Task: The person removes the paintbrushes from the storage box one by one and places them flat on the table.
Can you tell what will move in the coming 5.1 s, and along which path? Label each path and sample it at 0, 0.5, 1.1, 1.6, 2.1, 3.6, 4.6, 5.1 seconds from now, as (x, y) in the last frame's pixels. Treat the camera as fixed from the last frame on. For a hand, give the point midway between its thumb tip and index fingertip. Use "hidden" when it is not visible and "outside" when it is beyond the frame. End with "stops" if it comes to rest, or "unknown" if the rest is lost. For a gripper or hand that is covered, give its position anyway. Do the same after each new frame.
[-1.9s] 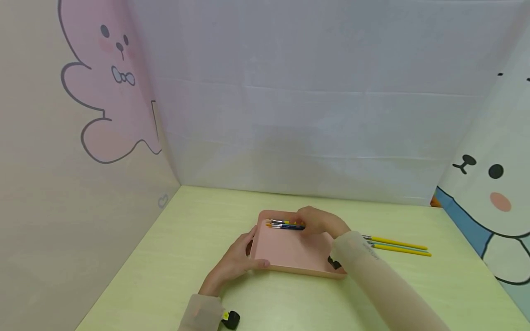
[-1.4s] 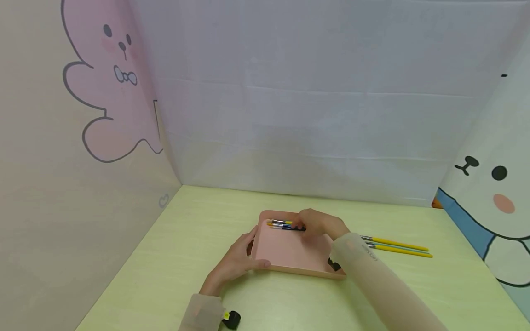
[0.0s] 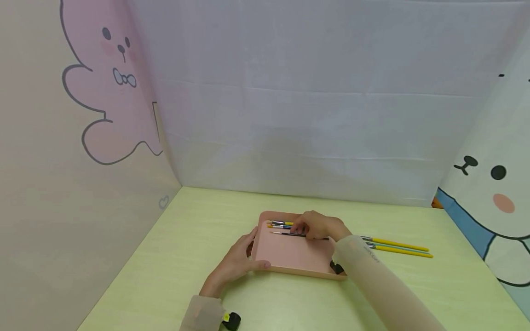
thin black paintbrush: (300, 235) (302, 235) (313, 229) (336, 227) (365, 236) (392, 254) stops
right hand: (301, 234) (300, 232) (311, 227) (336, 227) (362, 237) (394, 256) (389, 254) (386, 247)

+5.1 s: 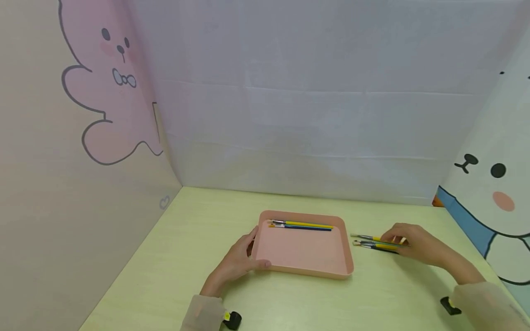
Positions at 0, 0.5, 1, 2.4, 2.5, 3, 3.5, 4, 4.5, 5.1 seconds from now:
right hand: (387, 246) (364, 233) (336, 222) (298, 226) (298, 227) (298, 232) (300, 236) (303, 235) (303, 233) (307, 226)

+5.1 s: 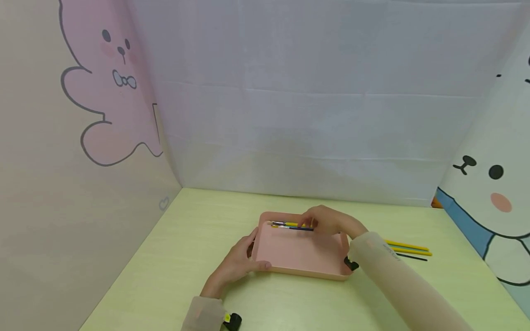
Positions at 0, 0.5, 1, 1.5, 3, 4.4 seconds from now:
dark blue paintbrush: (305, 229) (312, 222) (326, 220) (346, 221) (392, 253) (392, 257)
right hand: (307, 227) (314, 223) (327, 221) (348, 222) (392, 254) (388, 248)

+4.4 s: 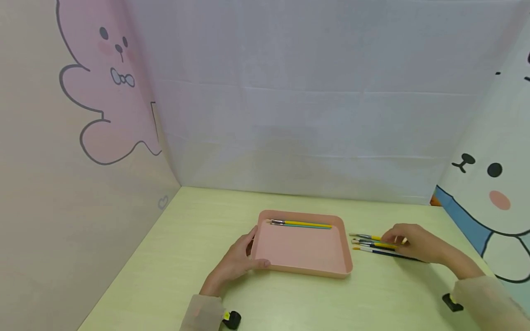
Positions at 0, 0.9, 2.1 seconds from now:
right hand: (387, 246) (334, 219) (294, 227)

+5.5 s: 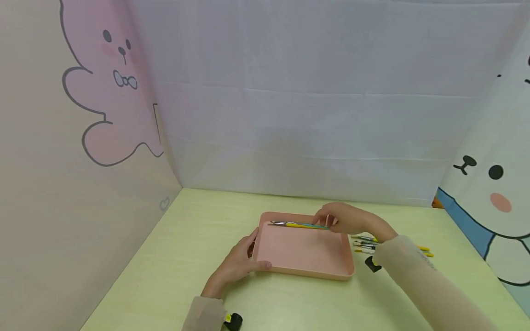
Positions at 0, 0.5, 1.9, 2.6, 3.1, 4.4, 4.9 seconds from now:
thin teal paintbrush: (320, 226) (353, 229) (395, 261) stops
right hand: (321, 226) (352, 229) (391, 262) (390, 257) (365, 239) (301, 225) (298, 228)

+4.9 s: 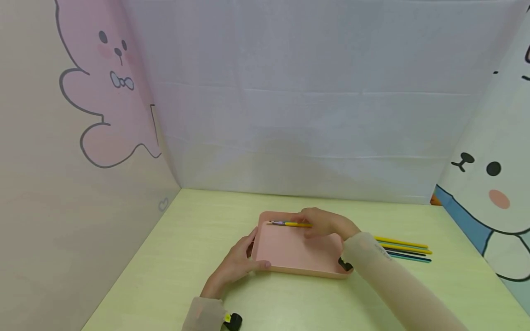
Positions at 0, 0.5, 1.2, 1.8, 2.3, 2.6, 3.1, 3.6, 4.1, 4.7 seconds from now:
yellow paintbrush: (300, 224) (300, 224) (299, 227) (299, 232) (299, 235) (300, 236) (300, 233) (304, 228) (319, 229) (344, 237)
right hand: (297, 227) (296, 229) (296, 232) (297, 234) (299, 236) (300, 237) (301, 232) (305, 228) (322, 229) (345, 238)

